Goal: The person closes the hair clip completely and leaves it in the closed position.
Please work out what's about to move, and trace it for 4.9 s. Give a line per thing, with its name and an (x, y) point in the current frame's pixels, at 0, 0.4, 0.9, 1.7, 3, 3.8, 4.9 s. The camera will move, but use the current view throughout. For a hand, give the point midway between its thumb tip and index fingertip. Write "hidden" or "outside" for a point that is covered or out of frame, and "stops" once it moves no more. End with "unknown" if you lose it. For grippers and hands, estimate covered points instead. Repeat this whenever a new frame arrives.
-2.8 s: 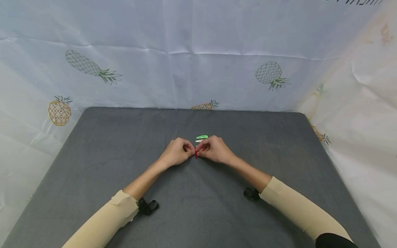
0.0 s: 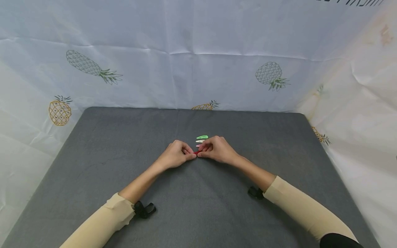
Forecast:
red snap hair clip: (197, 153) (197, 150) (197, 147) (198, 144) (201, 143) (208, 141) (214, 144)
left hand: (194, 158) (194, 155) (194, 150) (195, 147) (196, 146) (201, 145) (209, 146)
right hand: (198, 155) (198, 153) (199, 151) (201, 146) (205, 145) (213, 143) (220, 145)

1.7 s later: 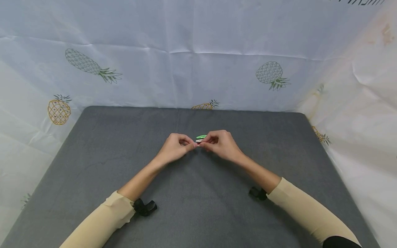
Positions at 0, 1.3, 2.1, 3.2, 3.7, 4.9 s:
red snap hair clip: (198, 143) (201, 143) (208, 141) (215, 144) stops
left hand: (195, 147) (196, 146) (202, 145) (210, 146) stops
right hand: (201, 146) (205, 145) (213, 143) (220, 145) stops

